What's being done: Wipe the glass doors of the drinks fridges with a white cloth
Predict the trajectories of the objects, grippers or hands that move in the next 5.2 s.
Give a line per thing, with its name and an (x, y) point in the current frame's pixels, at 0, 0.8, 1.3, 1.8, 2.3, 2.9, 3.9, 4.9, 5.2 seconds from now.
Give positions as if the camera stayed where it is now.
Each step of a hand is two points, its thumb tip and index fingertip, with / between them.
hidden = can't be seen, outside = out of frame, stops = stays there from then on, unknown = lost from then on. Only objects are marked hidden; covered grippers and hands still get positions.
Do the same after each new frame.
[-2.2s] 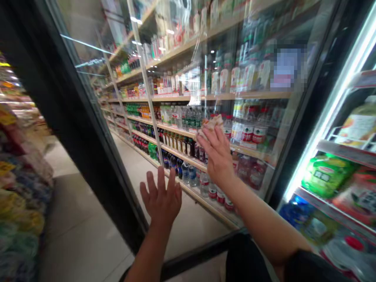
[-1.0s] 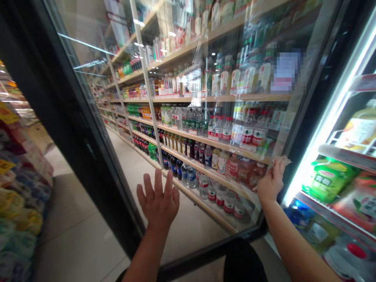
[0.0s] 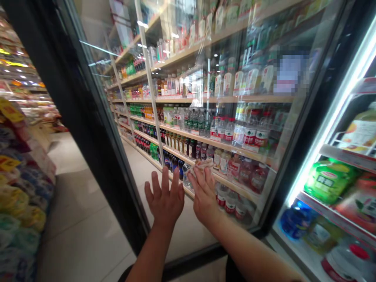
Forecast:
white cloth: (201, 168) (242, 179) (276, 170) (272, 146) (202, 160) (210, 118) (295, 114) (180, 147) (177, 163)
right hand: (198, 188)/(190, 174) (237, 196)/(231, 185) (267, 178)/(271, 167) (262, 156)/(266, 141) (202, 177)/(192, 163) (209, 146)/(197, 128) (284, 121)/(287, 105) (184, 171)/(168, 162) (177, 188)/(166, 171)

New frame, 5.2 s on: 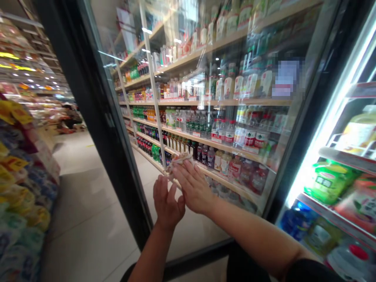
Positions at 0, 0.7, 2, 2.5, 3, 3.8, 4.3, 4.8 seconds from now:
white cloth: (180, 163) (167, 164) (203, 174) (225, 129) (237, 151) (163, 112) (156, 152) (189, 137)
left hand: (182, 196)/(176, 184) (177, 178)/(177, 164) (213, 184)/(216, 171) (239, 151)/(240, 130) (244, 169)/(249, 151) (189, 131)/(180, 106) (180, 165)/(171, 145) (209, 152)/(202, 132)
right hand: (180, 186)/(171, 170) (218, 168)/(222, 154) (252, 158)/(263, 144) stops

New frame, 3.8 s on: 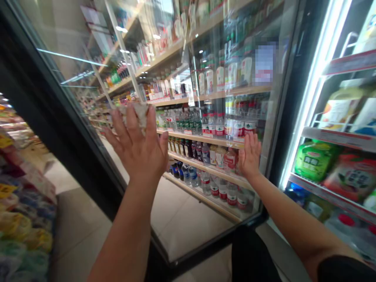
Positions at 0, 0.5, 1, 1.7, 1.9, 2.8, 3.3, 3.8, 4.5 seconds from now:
white cloth: (133, 118) (136, 159) (169, 138) (200, 134) (151, 126) (197, 116) (226, 145) (137, 67) (198, 104)
left hand: (167, 133)/(151, 109) (165, 168)/(151, 150) (193, 151)/(182, 131) (209, 149)/(212, 130) (175, 142)/(167, 118) (214, 136)/(211, 111) (235, 163)/(238, 146) (173, 93)/(154, 58) (217, 124)/(213, 97)

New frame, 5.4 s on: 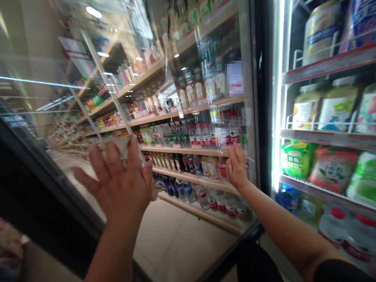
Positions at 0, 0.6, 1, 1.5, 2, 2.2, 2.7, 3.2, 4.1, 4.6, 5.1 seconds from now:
white cloth: (117, 151) (172, 165) (185, 182) (117, 222) (188, 181) (215, 171) (176, 181) (134, 247) (219, 176) (165, 175) (101, 179)
left hand: (153, 162)/(135, 140) (193, 176)/(184, 158) (199, 193)/(197, 178) (147, 215)/(125, 205) (204, 189)/(196, 175) (228, 186)/(223, 169) (191, 191)/(185, 176) (155, 239)/(144, 233) (229, 190)/(226, 175) (183, 182)/(177, 166) (141, 181)/(110, 166)

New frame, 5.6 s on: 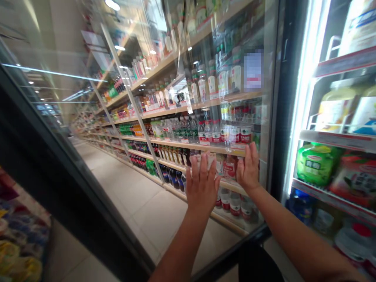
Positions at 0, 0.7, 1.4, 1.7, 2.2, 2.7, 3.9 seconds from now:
white cloth: (203, 163) (158, 150) (100, 119) (198, 138) (218, 153) (181, 119) (148, 82)
left hand: (219, 176)/(215, 159) (182, 165)/(173, 144) (152, 135)/(122, 107) (217, 158)/(213, 135) (227, 175)/(228, 152) (175, 163)/(164, 143) (172, 164)/(161, 143)
right hand: (240, 161)/(248, 147) (241, 161)/(244, 146) (240, 161)/(243, 148) (241, 161)/(243, 147) (215, 171)/(223, 150) (170, 138)/(164, 113) (148, 99)/(136, 74)

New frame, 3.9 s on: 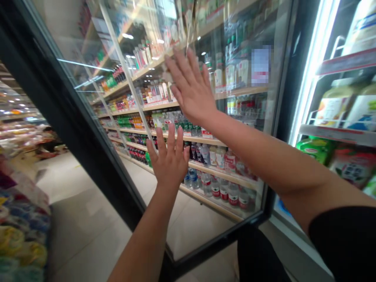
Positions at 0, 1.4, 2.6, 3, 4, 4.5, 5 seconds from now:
white cloth: (175, 69) (124, 80) (123, 65) (141, 83) (238, 20) (102, 62) (211, 8)
right hand: (175, 85)/(163, 62) (133, 84)/(125, 83) (144, 71)/(118, 53) (159, 88)/(136, 78) (236, 34)/(240, 8) (122, 86)/(97, 75) (215, 27)/outside

